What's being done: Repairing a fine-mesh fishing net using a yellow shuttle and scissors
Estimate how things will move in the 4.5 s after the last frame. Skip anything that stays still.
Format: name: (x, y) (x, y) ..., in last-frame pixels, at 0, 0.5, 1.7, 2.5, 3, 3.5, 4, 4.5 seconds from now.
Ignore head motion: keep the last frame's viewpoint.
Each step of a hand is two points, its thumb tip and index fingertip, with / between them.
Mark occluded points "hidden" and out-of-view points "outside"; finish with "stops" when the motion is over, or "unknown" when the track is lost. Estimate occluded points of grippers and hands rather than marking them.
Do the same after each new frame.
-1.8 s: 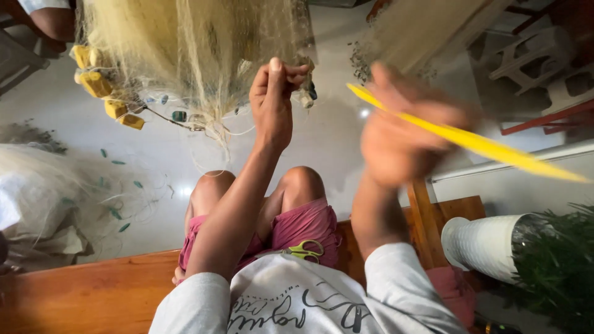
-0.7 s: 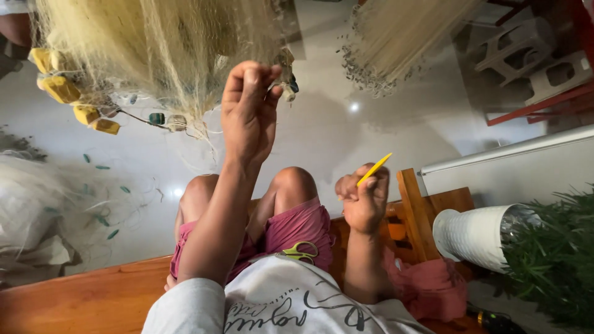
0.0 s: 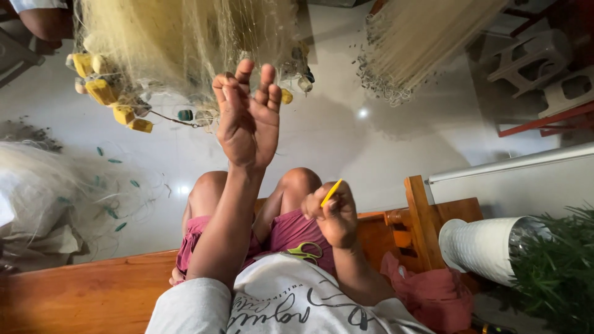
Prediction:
yellow netting shuttle: (329, 196) (319, 225) (274, 234) (322, 75) (293, 110) (275, 128) (301, 170) (298, 198)
fine-mesh fishing net with yellow floats: (190, 52) (198, 55) (172, 56) (167, 57) (178, 56) (189, 57) (189, 58) (179, 61)
left hand: (226, 90)/(233, 84) (287, 107)/(256, 89) (278, 96)/(241, 73) (237, 100)/(229, 83) (229, 84)/(236, 78) (252, 87)/(237, 77) (245, 87)/(229, 77) (242, 95)/(228, 88)
right hand: (334, 204)/(322, 205) (323, 233)/(314, 238) (277, 250)/(269, 255) (291, 79)/(282, 66) (294, 114)/(290, 112) (267, 131)/(255, 119) (285, 163)/(274, 153) (287, 190)/(274, 181)

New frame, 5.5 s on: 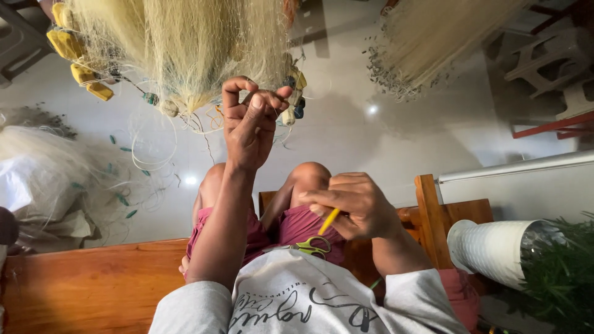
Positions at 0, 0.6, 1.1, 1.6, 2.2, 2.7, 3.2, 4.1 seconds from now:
yellow netting shuttle: (332, 216) (329, 207) (383, 55) (324, 47) (536, 180) (405, 187) (422, 165) (422, 151)
fine-mesh fishing net with yellow floats: (184, 51) (191, 47) (201, 46) (211, 43) (221, 41) (214, 42) (203, 43) (204, 41)
left hand: (257, 98)/(248, 88) (272, 89)/(264, 67) (278, 59)/(285, 68) (284, 50)/(293, 57) (319, 52)/(332, 64) (311, 56)/(344, 64) (325, 42)/(335, 34) (285, 49)/(281, 56)
right hand: (315, 209)/(300, 201) (308, 206)/(298, 188) (359, 60)/(348, 38) (315, 45)/(313, 24) (515, 186)/(526, 165) (406, 193)/(401, 184) (433, 163)/(424, 159) (435, 147)/(425, 144)

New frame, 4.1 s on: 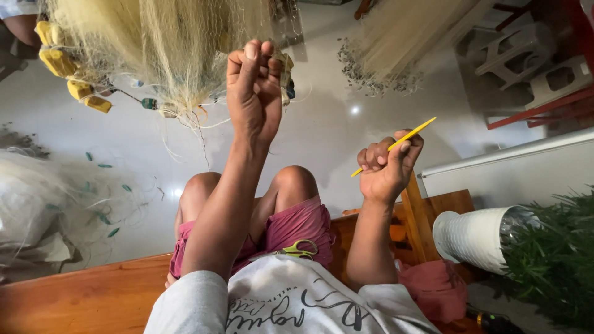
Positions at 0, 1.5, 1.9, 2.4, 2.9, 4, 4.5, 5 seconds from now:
yellow netting shuttle: (394, 147) (379, 145) (390, 144) (381, 148) (385, 149) (286, 211) (266, 53) (229, 230)
fine-mesh fishing net with yellow floats: (169, 50) (169, 56) (180, 52) (194, 49) (197, 46) (159, 54) (139, 54) (147, 49)
left hand: (252, 55)/(250, 62) (278, 85)/(278, 82) (252, 78)/(249, 72) (290, 78)/(286, 72) (277, 75)/(274, 64) (253, 107)/(212, 93) (252, 116)/(212, 97) (244, 108)/(209, 90)
right hand: (405, 142)/(397, 140) (391, 145)/(384, 136) (404, 144)/(398, 135) (391, 149)/(385, 141) (394, 148)/(387, 142) (293, 218)/(273, 196) (234, 79)/(229, 65) (221, 245)/(213, 246)

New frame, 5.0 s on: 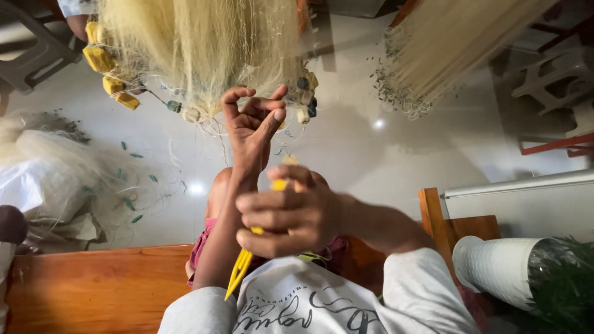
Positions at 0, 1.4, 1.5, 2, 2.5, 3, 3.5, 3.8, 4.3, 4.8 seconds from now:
yellow netting shuttle: (259, 227) (403, 96) (341, 116) (308, 220) (307, 228) (324, 241) (352, 253) (331, 247) (371, 63) (351, 62)
fine-mesh fishing net with yellow floats: (201, 52) (219, 59) (220, 60) (215, 63) (215, 67) (212, 70) (205, 68) (199, 64) (199, 59) (224, 59)
left hand: (282, 113)/(251, 93) (236, 105)/(244, 92) (242, 106)/(244, 94) (263, 105)/(246, 93) (265, 116)/(253, 106) (266, 123)/(256, 113) (271, 120)/(260, 111) (286, 113)/(273, 95) (267, 70)/(283, 82) (276, 69)/(295, 80)
right hand: (250, 240)/(242, 241) (385, 121)/(355, 124) (330, 134)/(329, 134) (298, 216)/(282, 204) (301, 226)/(285, 217) (313, 241)/(298, 236) (330, 251)/(314, 249) (318, 247)/(298, 227) (345, 62)/(344, 47) (337, 57)/(338, 59)

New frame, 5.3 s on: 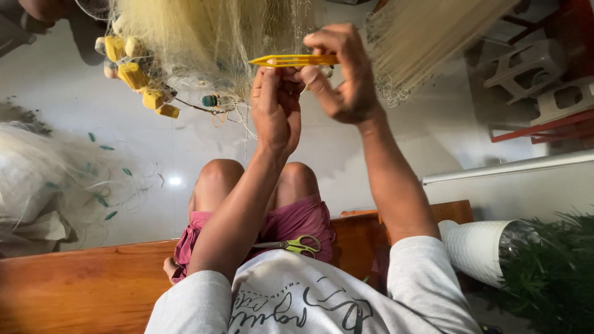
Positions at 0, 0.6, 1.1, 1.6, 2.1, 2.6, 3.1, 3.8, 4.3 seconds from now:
yellow netting shuttle: (304, 60) (423, 40) (441, 144) (353, 214) (364, 196) (343, 191) (338, 190) (301, 209) (286, 237)
fine-mesh fishing net with yellow floats: (212, 49) (209, 51) (195, 51) (190, 45) (193, 45) (193, 51) (184, 51) (171, 50) (182, 48)
left hand: (272, 67)/(286, 71) (291, 54)/(304, 63) (274, 53)/(290, 69) (301, 60)/(325, 63) (299, 53)/(306, 43) (244, 78)/(248, 76) (269, 75)/(258, 62) (217, 80)/(214, 71) (262, 92)/(233, 75)
right hand: (308, 69)/(307, 41) (401, 61)/(408, 43) (426, 158)/(446, 141) (337, 211)/(330, 209) (348, 197)/(340, 196) (327, 195)/(321, 194) (323, 194)/(316, 193) (286, 213)/(280, 211) (305, 243)/(288, 228)

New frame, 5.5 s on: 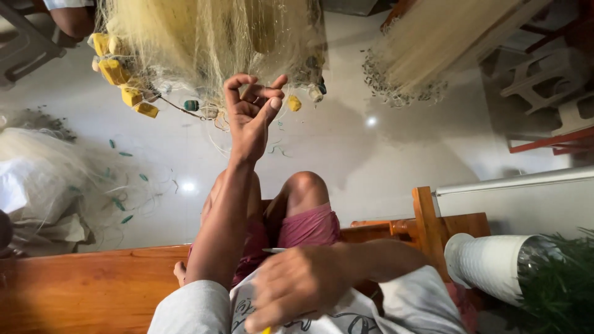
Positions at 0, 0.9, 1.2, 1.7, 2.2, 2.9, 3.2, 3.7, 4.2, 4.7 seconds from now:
yellow netting shuttle: (267, 329) (398, 92) (284, 119) (287, 210) (258, 215) (309, 239) (358, 228) (355, 152) (332, 75) (452, 95)
fine-mesh fishing net with yellow floats: (210, 49) (201, 53) (202, 54) (208, 57) (210, 62) (201, 68) (197, 68) (191, 65) (199, 56) (211, 55)
left hand: (274, 101)/(253, 83) (242, 98)/(251, 88) (244, 96)/(243, 84) (262, 104)/(251, 91) (264, 107)/(257, 97) (260, 120)/(253, 110) (266, 116)/(262, 107) (274, 101)/(284, 99) (281, 84)/(298, 90) (314, 62)/(328, 70)
right hand: (273, 316)/(250, 314) (359, 93)/(346, 82) (292, 133)/(291, 132) (287, 205)/(270, 192) (259, 199)/(241, 180) (298, 230)/(281, 218) (313, 210)/(311, 196) (349, 158)/(335, 123) (336, 75)/(339, 54) (428, 100)/(400, 74)

